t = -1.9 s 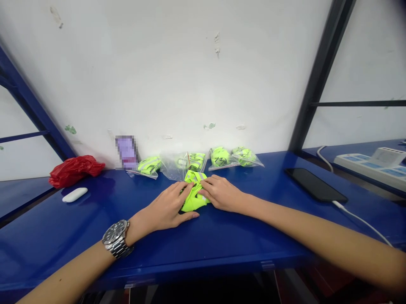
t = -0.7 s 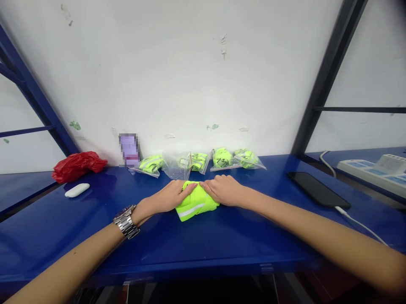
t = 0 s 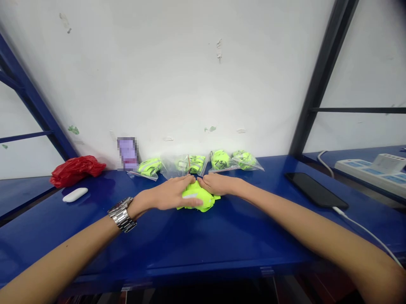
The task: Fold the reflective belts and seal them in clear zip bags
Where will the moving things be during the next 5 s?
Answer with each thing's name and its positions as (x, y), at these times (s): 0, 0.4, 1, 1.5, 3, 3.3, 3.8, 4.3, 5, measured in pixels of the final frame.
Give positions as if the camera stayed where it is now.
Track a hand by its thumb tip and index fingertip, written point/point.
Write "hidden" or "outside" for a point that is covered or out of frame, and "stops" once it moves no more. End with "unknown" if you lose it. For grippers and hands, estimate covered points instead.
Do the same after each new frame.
neon yellow reflective belt: (199, 197) (202, 195) (195, 194) (192, 196) (210, 168) (210, 171) (212, 181) (209, 181) (208, 178)
clear zip bag: (174, 167) (174, 167) (174, 167) (174, 167) (181, 167) (186, 167) (192, 178) (189, 185) (177, 172)
left hand: (198, 201)/(198, 186) (198, 204)/(201, 189) (199, 200)/(195, 196) (193, 208)/(196, 187) (182, 179)/(183, 151) (187, 179)/(192, 154) (193, 189)/(203, 164) (190, 199)/(196, 168) (195, 187)/(201, 156)
right hand: (198, 183)/(204, 188) (201, 182)/(206, 186) (196, 204)/(188, 181) (196, 204)/(188, 187) (209, 171)/(212, 161) (210, 173)/(210, 162) (211, 179)/(212, 174) (206, 177)/(210, 169) (205, 179)/(204, 170)

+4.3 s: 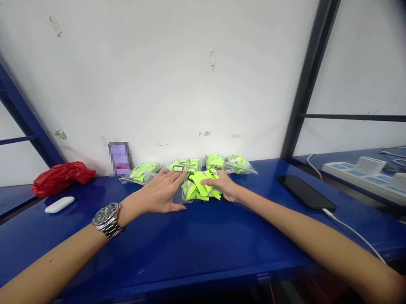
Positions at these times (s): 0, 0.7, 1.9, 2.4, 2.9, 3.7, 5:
neon yellow reflective belt: (203, 187) (202, 184) hidden (200, 185) (202, 187) (200, 193) (196, 193)
clear zip bag: (183, 192) (171, 179) (174, 180) (179, 182) (187, 187) (170, 190) (188, 195)
left hand: (185, 206)/(190, 174) (189, 193)/(195, 162) (196, 199)/(207, 170) (188, 181)/(184, 186) (195, 193)/(196, 179) (190, 203)/(201, 172) (197, 203)/(198, 181)

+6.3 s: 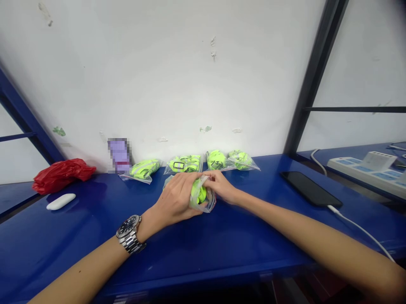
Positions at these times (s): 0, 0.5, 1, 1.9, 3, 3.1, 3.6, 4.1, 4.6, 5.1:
neon yellow reflective belt: (198, 193) (194, 193) (180, 188) (179, 185) (191, 187) (193, 184) (189, 188) (188, 188) (191, 190) (191, 185)
clear zip bag: (198, 194) (194, 194) (190, 195) (179, 188) (190, 181) (192, 178) (188, 182) (188, 181) (191, 183) (191, 178)
left hand: (207, 202)/(205, 177) (205, 203)/(200, 176) (211, 207)/(215, 184) (204, 199)/(214, 181) (171, 156)/(172, 163) (171, 159)/(171, 163) (169, 165)/(169, 169) (174, 160)/(169, 168) (172, 162)/(174, 165) (171, 157)/(168, 158)
right hand: (200, 184)/(203, 187) (195, 187)/(201, 189) (201, 189)/(208, 193) (199, 192)/(203, 193) (208, 162)/(209, 161) (209, 160)/(207, 156) (209, 165)/(206, 165) (209, 163)/(209, 164) (210, 160)/(209, 163) (209, 154)/(212, 157)

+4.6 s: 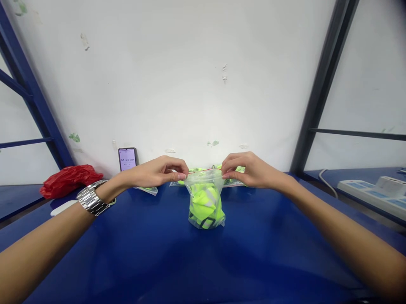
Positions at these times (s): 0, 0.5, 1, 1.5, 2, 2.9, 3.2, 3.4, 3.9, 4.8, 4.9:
clear zip bag: (206, 199) (205, 194) (205, 199) (204, 200) (205, 202) (205, 204) (205, 205) (205, 205) (204, 206) (201, 208) (201, 208)
left hand: (188, 176)/(189, 179) (187, 172)/(183, 172) (187, 177)/(186, 168) (185, 178)/(186, 169) (190, 181)/(186, 183) (192, 184)/(189, 187) (196, 187)/(194, 188) (195, 186)/(193, 189) (200, 186)/(198, 190) (204, 189)/(201, 192) (203, 189)/(202, 193)
right hand: (225, 176)/(223, 179) (223, 170)/(225, 173) (225, 177)/(226, 168) (224, 181)/(224, 170) (219, 182)/(220, 184) (217, 183)/(219, 186) (214, 187)/(215, 188) (211, 185)/(212, 187) (210, 186)/(211, 189) (214, 188)/(217, 191) (214, 188)/(217, 192)

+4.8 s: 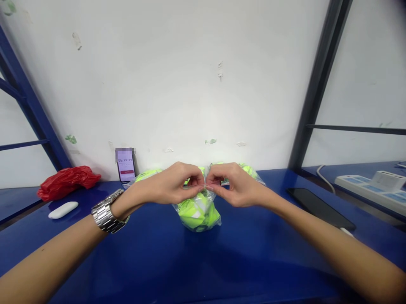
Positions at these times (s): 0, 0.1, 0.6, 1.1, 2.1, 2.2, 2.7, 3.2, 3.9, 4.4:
left hand: (202, 190)/(199, 192) (201, 189)/(199, 193) (188, 186)/(196, 188) (196, 181)/(196, 185) (195, 185)/(193, 189) (195, 185)/(194, 189) (198, 186)/(193, 190) (193, 184)/(190, 187) (194, 184)/(190, 189) (197, 187)/(193, 190)
right hand: (211, 188)/(214, 191) (211, 188)/(214, 192) (210, 186)/(211, 190) (213, 181)/(212, 184) (207, 185)/(206, 189) (207, 185)/(207, 189) (208, 187)/(203, 189) (207, 183)/(205, 186) (203, 185)/(202, 187) (207, 184)/(206, 184)

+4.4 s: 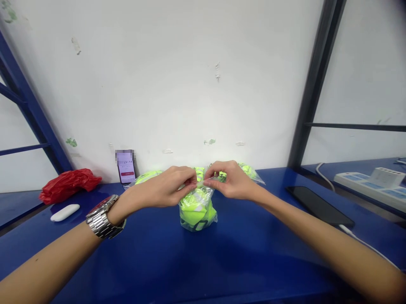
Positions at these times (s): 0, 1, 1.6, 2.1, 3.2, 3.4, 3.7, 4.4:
neon yellow reflective belt: (197, 210) (177, 200) (164, 204) (170, 178) stops
clear zip bag: (197, 206) (177, 195) (167, 209) (169, 182) (173, 177) stops
neon yellow reflective belt: (199, 174) (199, 174) (186, 177) (192, 173) (195, 186) (198, 184) (201, 185) (204, 191)
clear zip bag: (199, 173) (199, 173) (184, 177) (192, 176) (195, 189) (198, 187) (202, 189) (206, 195)
left hand: (196, 187)/(192, 190) (169, 170)/(167, 172) (167, 226)/(169, 223) (161, 190)/(168, 190) (191, 197)/(187, 201) (194, 199)/(192, 202) (197, 203)/(194, 207) (196, 212)/(196, 218)
right hand: (206, 184)/(205, 184) (202, 178)/(204, 180) (197, 184)/(193, 173) (203, 177)/(205, 168) (201, 209)/(202, 209) (199, 208)/(202, 209) (203, 205)/(207, 213) (213, 193)/(207, 186)

